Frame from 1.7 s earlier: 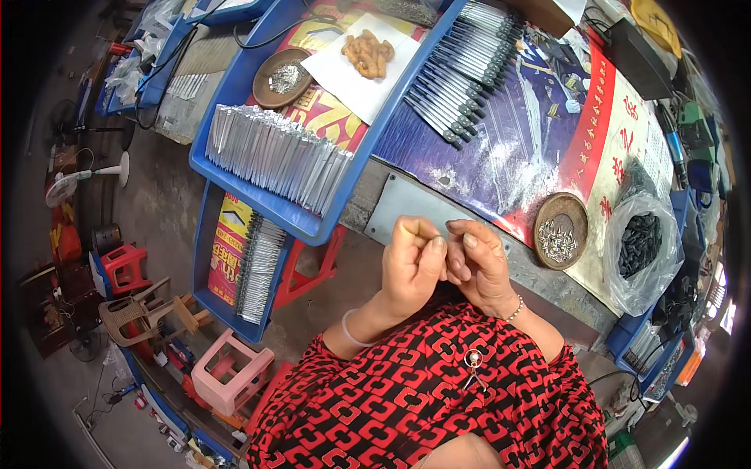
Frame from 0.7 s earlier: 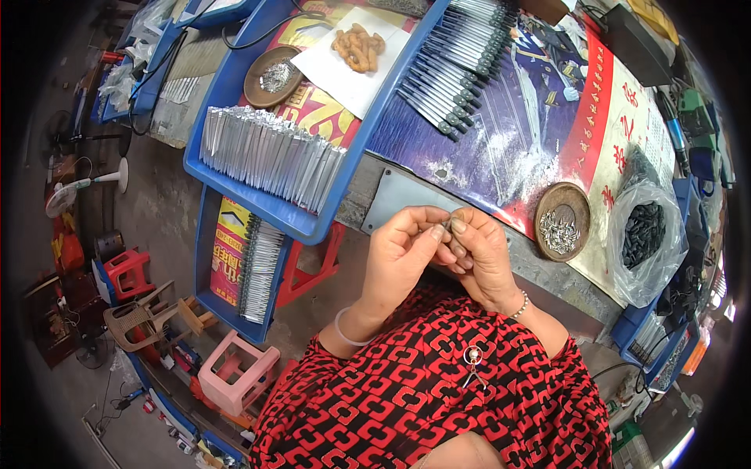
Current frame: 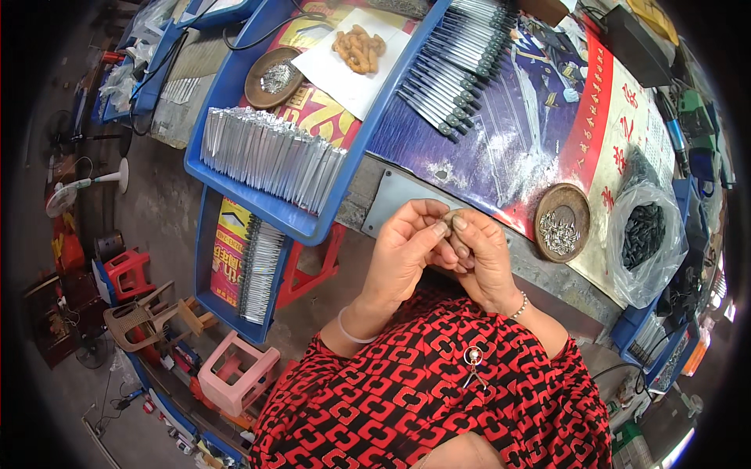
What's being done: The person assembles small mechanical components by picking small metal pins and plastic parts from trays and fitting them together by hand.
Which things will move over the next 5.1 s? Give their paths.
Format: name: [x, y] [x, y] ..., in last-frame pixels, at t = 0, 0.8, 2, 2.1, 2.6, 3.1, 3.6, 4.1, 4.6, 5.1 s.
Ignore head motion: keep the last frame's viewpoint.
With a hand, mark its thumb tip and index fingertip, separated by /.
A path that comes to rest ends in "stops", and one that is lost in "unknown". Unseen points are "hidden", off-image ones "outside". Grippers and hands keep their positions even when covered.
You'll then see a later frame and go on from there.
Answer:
left hand: [439, 224]/[445, 211] [430, 222]/[437, 219] [425, 231]/[429, 233] [423, 232]/[432, 227] [426, 231]/[427, 218] [429, 227]/[428, 221] [430, 219]/[428, 213] [429, 219]/[433, 215] [427, 214]/[434, 216] [430, 218]/[439, 211]
right hand: [462, 218]/[447, 222] [456, 230]/[444, 223] [462, 241]/[441, 231] [463, 238]/[441, 230] [460, 237]/[440, 228] [449, 248]/[441, 229] [441, 250]/[442, 221] [450, 259]/[445, 222] [475, 245]/[449, 216] [481, 231]/[455, 217]

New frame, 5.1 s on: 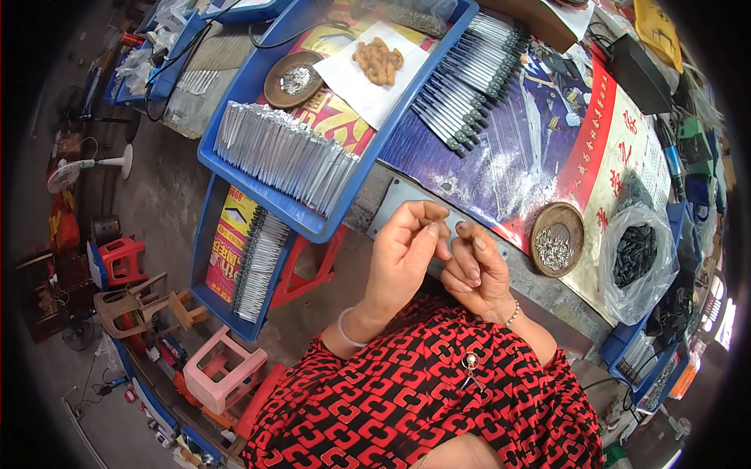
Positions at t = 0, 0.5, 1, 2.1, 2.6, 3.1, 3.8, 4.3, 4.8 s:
silver metal compass leg: hidden hidden hidden hidden hidden hidden [289, 167] [528, 247] [536, 257]
left hand: [435, 225]/[443, 219] [445, 228]/[453, 222] [453, 231]/[461, 220] [359, 244]/[362, 238] [308, 172]/[308, 144] [307, 157]/[306, 137] [304, 165]/[302, 150] [534, 247]/[538, 231] [546, 245]/[545, 225]
right hand: [481, 241]/[458, 226] [479, 239]/[468, 242] [475, 229]/[469, 242] [486, 276]/[473, 289] [461, 305]/[458, 312] [459, 277]/[454, 286] [490, 284]/[485, 290] [561, 301]/[552, 303] [584, 310]/[577, 308]

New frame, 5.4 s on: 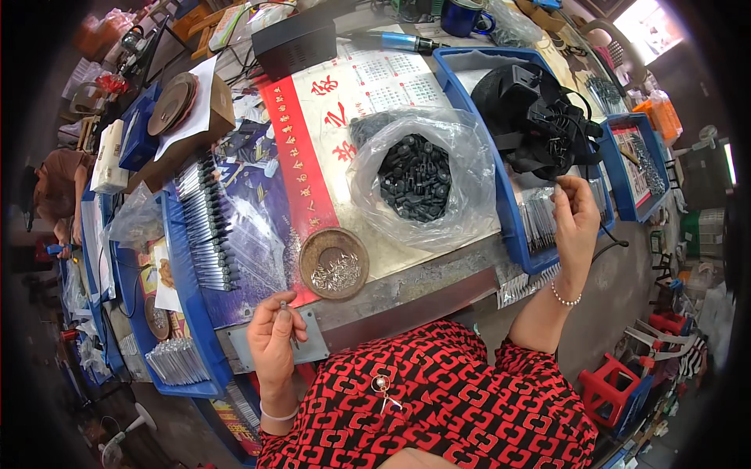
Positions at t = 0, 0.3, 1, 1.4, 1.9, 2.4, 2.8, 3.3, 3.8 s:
silver metal compass leg: [289, 325] [309, 320] [321, 322] [311, 321] [290, 312] [290, 324] [285, 335] [283, 334] [287, 323]
silver metal compass leg with dark tip: hidden hidden [532, 212] [423, 263] [295, 318] [296, 320] [290, 332] [288, 331] [292, 318]
left hand: [284, 310]/[290, 295] [307, 306]/[315, 293] [322, 303]/[330, 289] [310, 303]/[315, 282] [284, 311]/[288, 304] [291, 324]/[289, 316] [285, 332]/[285, 322] [285, 329]/[282, 318] [290, 328]/[287, 321]
right hand: [560, 189]/[559, 181] [536, 207]/[531, 193] [534, 215]/[534, 208] [437, 250]/[432, 223] [292, 305]/[282, 285] [272, 368]/[254, 348] [551, 323]/[546, 314] [311, 426]/[308, 424] [287, 324]/[287, 309]

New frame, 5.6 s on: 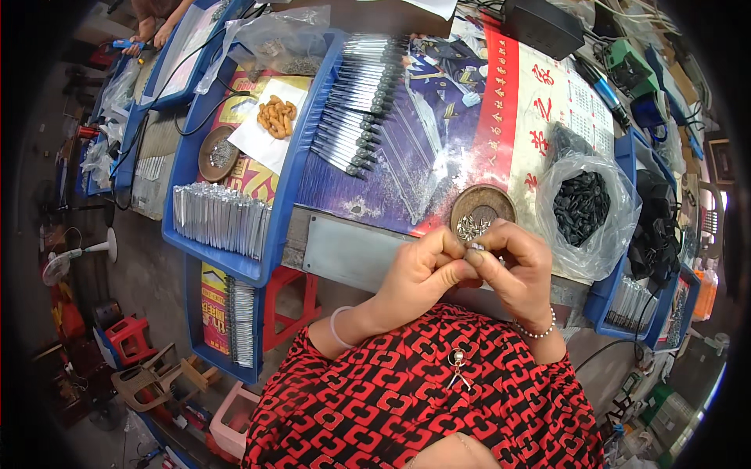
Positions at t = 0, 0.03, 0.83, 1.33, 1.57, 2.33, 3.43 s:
silver metal compass leg: [467, 258] [466, 255] [458, 240] [456, 258] [454, 266] [465, 245] [449, 243]
silver metal compass leg with dark tip: [474, 258] [473, 255] [461, 242] [462, 261] [459, 268] [470, 247] [454, 245]
left hand: [470, 262]/[460, 262] [470, 260]/[460, 260] [467, 220]/[462, 222] [462, 218]/[470, 239] [460, 222]/[479, 248] [461, 222]/[478, 247] [446, 218]/[464, 242]
right hand: [472, 255]/[476, 248] [472, 252]/[476, 247] [466, 194]/[472, 203] [481, 220]/[482, 225] [474, 247]/[475, 247] [518, 234]/[521, 229] [573, 226]/[578, 222]

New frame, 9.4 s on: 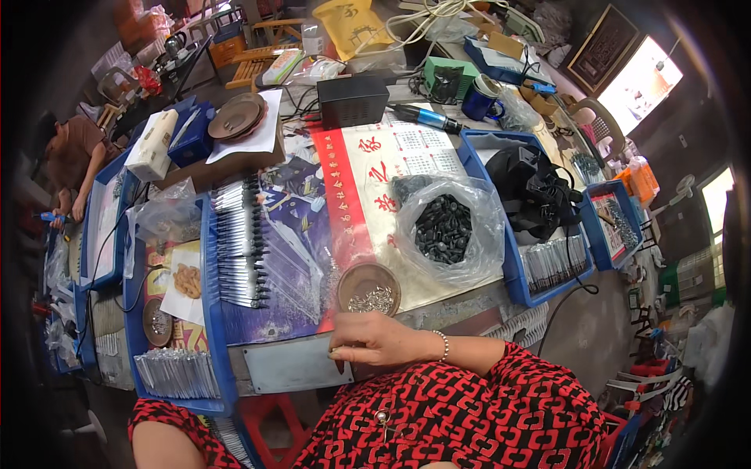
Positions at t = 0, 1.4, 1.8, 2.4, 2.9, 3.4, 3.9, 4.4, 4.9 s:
silver metal compass leg: [338, 358] [332, 363] [360, 343] [351, 326] [351, 323] [355, 322] [347, 320] [356, 316] [347, 318]
silver metal compass leg with dark tip: [341, 360] [336, 364] [364, 344] [356, 326] [356, 322] [360, 322] [352, 320] [361, 317] [351, 318]
small black plastic part: hidden hidden hidden hidden hidden hidden hidden [439, 239] [369, 302]
right hand: [338, 357]/[342, 348] [332, 356]/[334, 350] [365, 323]/[366, 325] [357, 307]/[364, 312] [362, 290]/[360, 300] [429, 242]/[436, 243] [441, 250]/[449, 244] [441, 243]/[446, 240] [370, 313]/[369, 299]

